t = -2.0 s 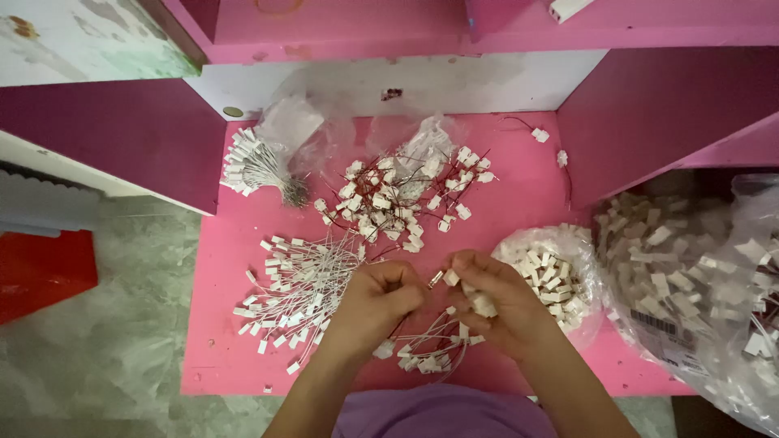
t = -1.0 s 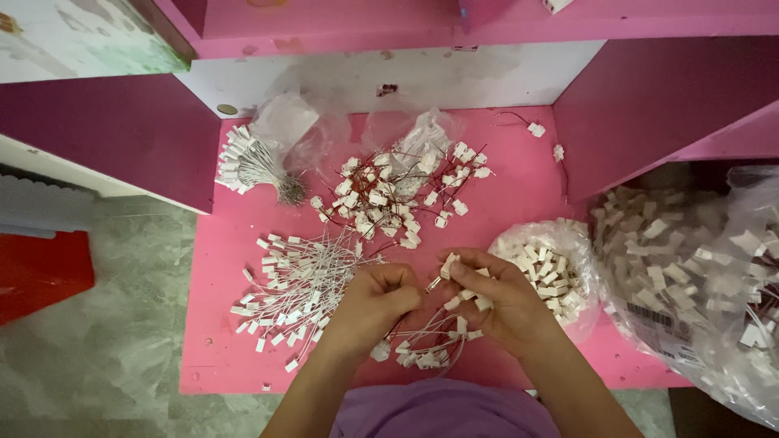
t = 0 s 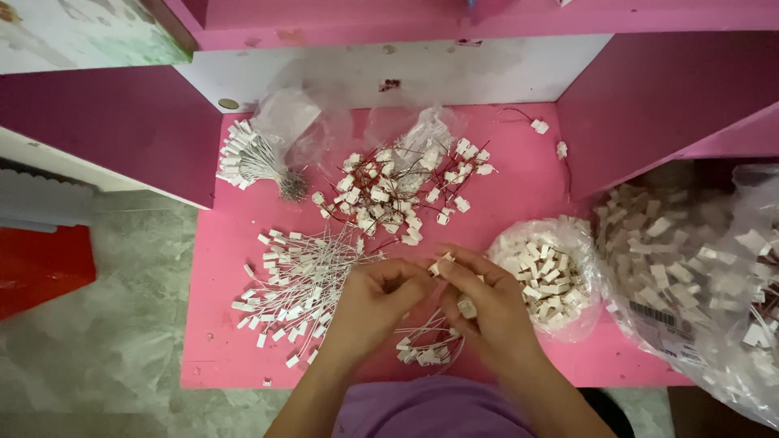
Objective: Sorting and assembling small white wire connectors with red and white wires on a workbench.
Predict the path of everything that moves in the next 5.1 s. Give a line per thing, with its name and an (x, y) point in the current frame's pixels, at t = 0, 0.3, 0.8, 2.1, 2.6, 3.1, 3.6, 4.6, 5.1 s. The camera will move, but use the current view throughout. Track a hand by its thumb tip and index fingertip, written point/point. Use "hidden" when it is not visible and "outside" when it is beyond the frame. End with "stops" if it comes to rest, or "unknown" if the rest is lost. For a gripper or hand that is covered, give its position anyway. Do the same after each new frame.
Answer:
white connector with red wire: (394, 339) (398, 336) (405, 331) hidden hidden hidden (376, 308) (316, 386) (387, 394)
small white plastic housing: (442, 264) (436, 267) (454, 285) hidden (413, 256) (418, 255) (417, 289) (357, 323) (386, 339)
white two-wire lead with plug: hidden hidden hidden hidden hidden hidden hidden (332, 286) (362, 314)
handful of white plastic housings: (467, 305) (459, 306) (472, 309) (423, 274) (440, 280) (446, 278) (424, 293) (377, 326) hidden
left hand: (424, 283)/(430, 286) (421, 282)/(420, 289) (376, 246)/(376, 239) (394, 249)/(399, 241) (396, 256)/(403, 247) (411, 263)/(407, 250) (378, 284)/(380, 269) (328, 296)/(336, 274) (314, 280)/(330, 275)
right hand: (449, 268)/(437, 253) (436, 274)/(428, 256) (457, 280)/(449, 276) (410, 252)/(407, 258) (417, 250)/(411, 254) (429, 245)/(430, 253) (421, 278)/(418, 283) (346, 296)/(340, 310) (370, 319)/(370, 327)

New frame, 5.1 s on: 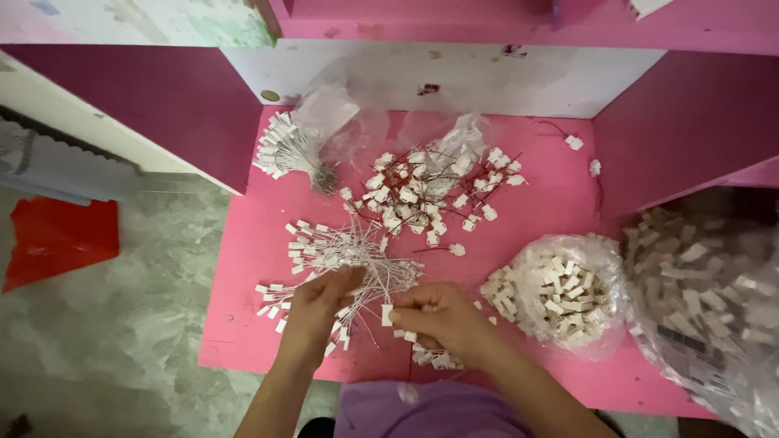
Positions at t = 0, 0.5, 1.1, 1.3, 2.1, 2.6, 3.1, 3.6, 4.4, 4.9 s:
white connector with red wire: (408, 392) (387, 370) (423, 363) (421, 354) hidden hidden hidden hidden hidden hidden
small white plastic housing: (410, 336) (412, 330) (443, 313) (462, 293) (456, 284) (452, 287) (440, 297) (444, 296) (448, 296) (466, 290)
white two-wire lead with plug: (387, 309) (391, 303) (380, 311) (408, 325) (403, 328) (380, 348) (380, 348) (393, 355) (403, 319) (414, 320)
left hand: (341, 270)/(356, 267) (384, 291)/(391, 294) (379, 255)/(388, 252) (424, 293)/(429, 293) (419, 306)/(426, 316) (425, 307)/(421, 323) (426, 299)/(422, 318) (441, 301)/(435, 319) (421, 247)/(418, 242) (448, 272)/(456, 262)
right hand: (396, 315)/(394, 322) (396, 308)/(393, 313) (431, 286)/(417, 286) (454, 264)/(439, 265) (461, 259)/(449, 273) (455, 261)/(448, 279) (440, 278)/(433, 280) (444, 282)/(441, 300) (444, 275)/(437, 283) (466, 270)/(453, 273)

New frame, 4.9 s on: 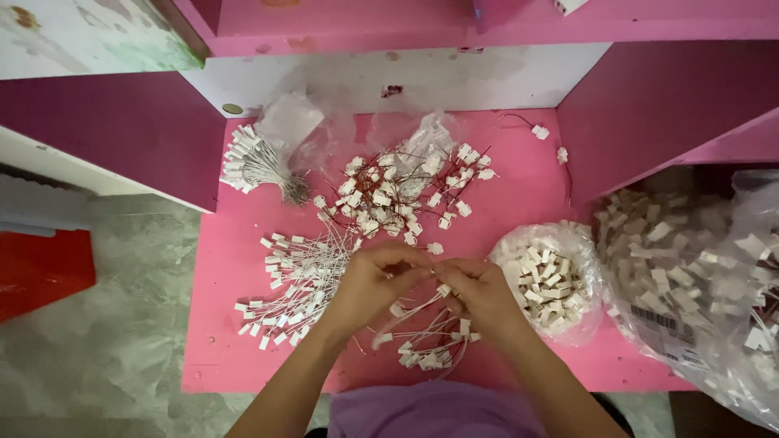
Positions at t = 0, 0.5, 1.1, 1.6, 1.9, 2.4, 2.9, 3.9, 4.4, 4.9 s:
white connector with red wire: (435, 248) (435, 248) (435, 248) (435, 248) (448, 257) (445, 266) (418, 299) (389, 344) (386, 346) (383, 352)
handful of white plastic housings: hidden hidden hidden hidden hidden hidden hidden (476, 296) (493, 302) (498, 300)
left hand: (423, 274)/(430, 263) (428, 282)/(434, 267) (437, 302)/(437, 286) (423, 250)/(423, 248) (422, 260)/(427, 251) (419, 260)/(410, 236) (404, 247)/(414, 242) (428, 286)/(438, 294) (428, 294)/(436, 308) (433, 303)/(433, 317)
right hand: (442, 270)/(431, 274) (451, 259)/(447, 262) (448, 279)/(448, 285) (458, 311)/(469, 306) (463, 277)/(472, 245) (449, 265)/(440, 270) (422, 305)/(416, 316) (473, 268)/(450, 256) (473, 274)/(460, 262) (479, 265)/(459, 276)

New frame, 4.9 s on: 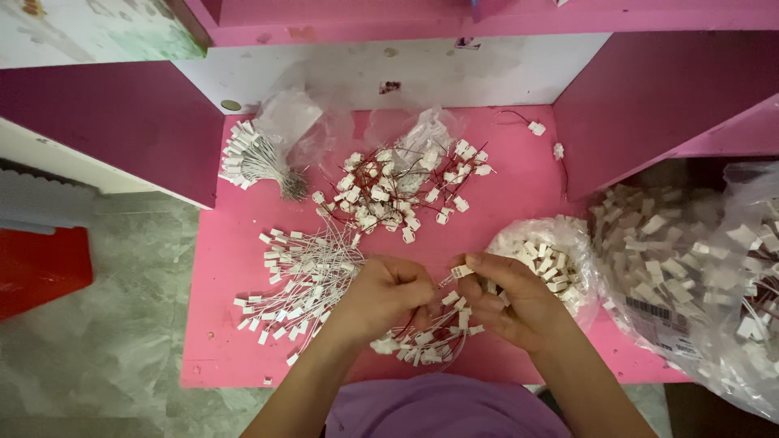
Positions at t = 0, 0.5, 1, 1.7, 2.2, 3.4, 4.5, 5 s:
white connector with red wire: (383, 344) (378, 341) (378, 338) hidden hidden hidden (405, 320) hidden
small white plastic housing: (463, 270) (451, 277) (442, 281) (447, 302) (448, 286) (462, 265) (451, 300) (463, 299)
handful of white plastic housings: (497, 293) (490, 272) (479, 277) (477, 289) (475, 299) (497, 276) (481, 293) hidden
left hand: (432, 296)/(432, 310) (433, 284)/(433, 303) (428, 285)/(428, 302) (383, 255)/(383, 251) (423, 262)/(416, 256) (452, 278)/(449, 261) (421, 295)/(423, 284) (316, 291)/(313, 290)
right hand: (477, 258)/(458, 269) (460, 264)/(446, 271) (450, 270)/(435, 275) (449, 288)/(448, 302) (455, 273)/(443, 276) (479, 252)/(469, 259) (458, 290)/(455, 296) (462, 277)/(465, 292)

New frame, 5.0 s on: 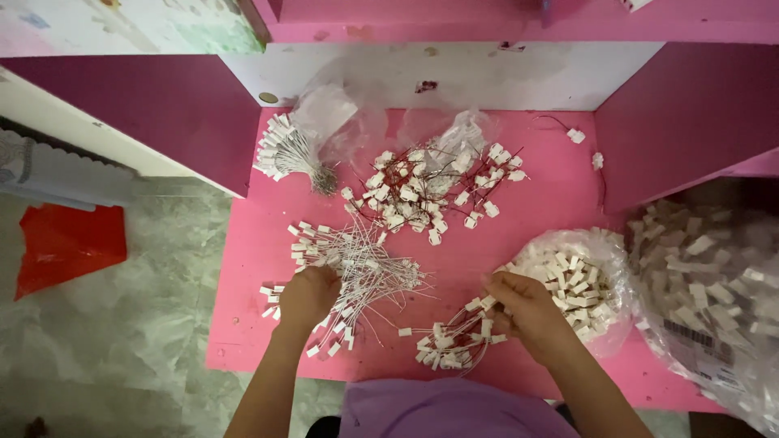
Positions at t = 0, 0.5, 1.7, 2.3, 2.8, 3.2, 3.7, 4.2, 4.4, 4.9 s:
small white plastic housing: (487, 303) (471, 311) (436, 324) (482, 284) (477, 297) (473, 290) (480, 285) (464, 291) (459, 292) (464, 314)
white two-wire lead with plug: hidden hidden (416, 272) (417, 335) (400, 340) (385, 358) (379, 362) (382, 363) (385, 364) (418, 353)
left hand: (337, 281)/(334, 281) (367, 264)/(364, 259) (414, 271)/(423, 273) (450, 281)/(459, 289) (455, 283)/(460, 296) (444, 287)/(448, 296) (446, 302)/(442, 313) (452, 296)/(446, 308) (450, 295)/(442, 309) (405, 243)/(402, 242)
right hand: (488, 280)/(489, 296) (467, 290)/(468, 304) (425, 298)/(416, 309) (477, 256)/(466, 258) (472, 269)/(464, 282) (475, 266)/(462, 277) (488, 258)/(477, 279) (466, 270)/(455, 280) (462, 272)/(452, 274) (458, 291)/(456, 308)

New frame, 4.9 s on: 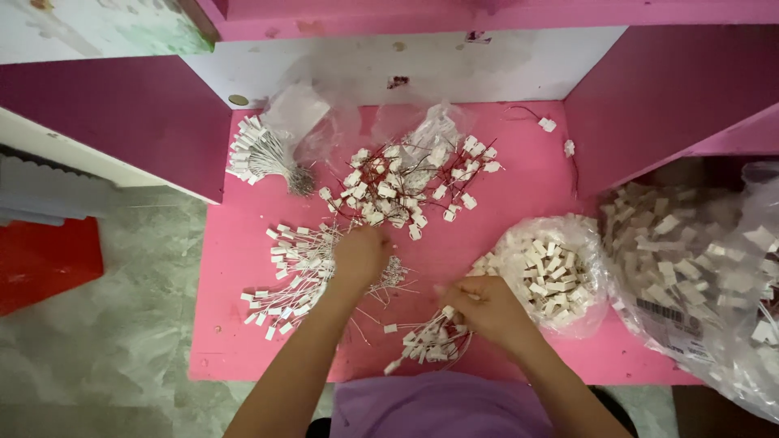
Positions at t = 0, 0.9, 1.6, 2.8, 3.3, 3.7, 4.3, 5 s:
small white plastic housing: (448, 311) (462, 290) (467, 272) hidden hidden hidden hidden hidden
white two-wire lead with plug: (404, 354) (393, 340) hidden hidden hidden hidden hidden hidden
white connector with red wire: hidden hidden hidden hidden (439, 258) (426, 284) (422, 317) (421, 323)
handful of white plastic housings: hidden hidden (501, 270) hidden hidden hidden (482, 294) (481, 299)
left hand: (387, 244)/(385, 243) (443, 267)/(452, 253) (466, 282)/(461, 264) (422, 240)/(410, 229) (428, 250)/(432, 247) (415, 230)/(420, 224) (447, 266)/(444, 268) (447, 272)/(441, 274)
right hand: (441, 290)/(440, 306) (459, 268)/(445, 275) (473, 248)/(478, 274) (472, 276)/(468, 287) (445, 261)/(436, 270) (432, 290)/(431, 305) (466, 247)/(457, 251) (469, 249)/(459, 250)

